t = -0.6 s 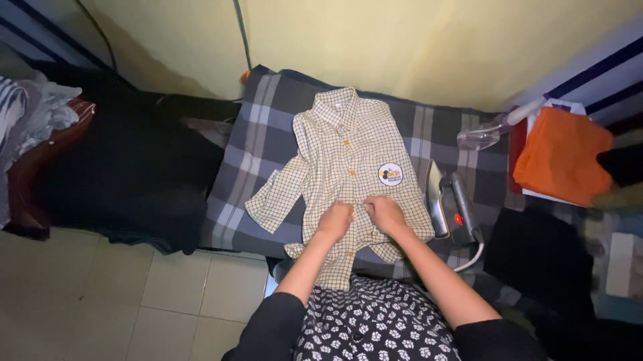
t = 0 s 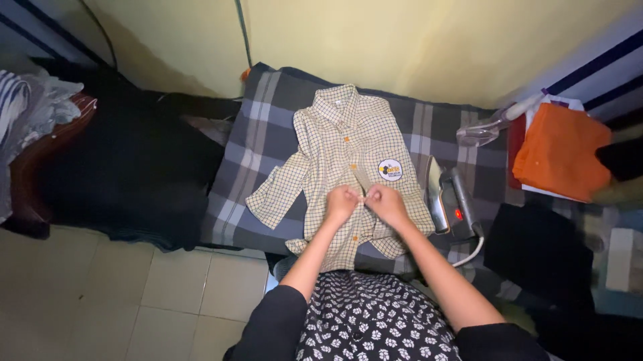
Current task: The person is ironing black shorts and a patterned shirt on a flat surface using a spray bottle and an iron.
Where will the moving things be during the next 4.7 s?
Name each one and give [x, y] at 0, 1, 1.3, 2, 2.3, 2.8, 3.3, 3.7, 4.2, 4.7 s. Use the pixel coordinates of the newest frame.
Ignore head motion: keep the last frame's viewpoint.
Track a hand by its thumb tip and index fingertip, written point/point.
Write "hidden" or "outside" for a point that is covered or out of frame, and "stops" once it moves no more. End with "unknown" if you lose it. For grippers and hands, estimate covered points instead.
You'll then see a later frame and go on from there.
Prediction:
left hand: [356, 196]/[356, 196] [362, 187]/[360, 187] [362, 180]/[359, 178] [342, 216]/[342, 217] [345, 212]/[344, 212] [349, 189]/[350, 187] [363, 196]/[361, 193] stops
right hand: [365, 200]/[370, 197] [363, 191]/[365, 189] [367, 180]/[367, 182] [358, 228]/[366, 216] [366, 211]/[370, 209] [362, 198]/[359, 180] [366, 198]/[376, 164] [366, 197]/[388, 164] [362, 201]/[380, 164] [367, 201]/[384, 169]

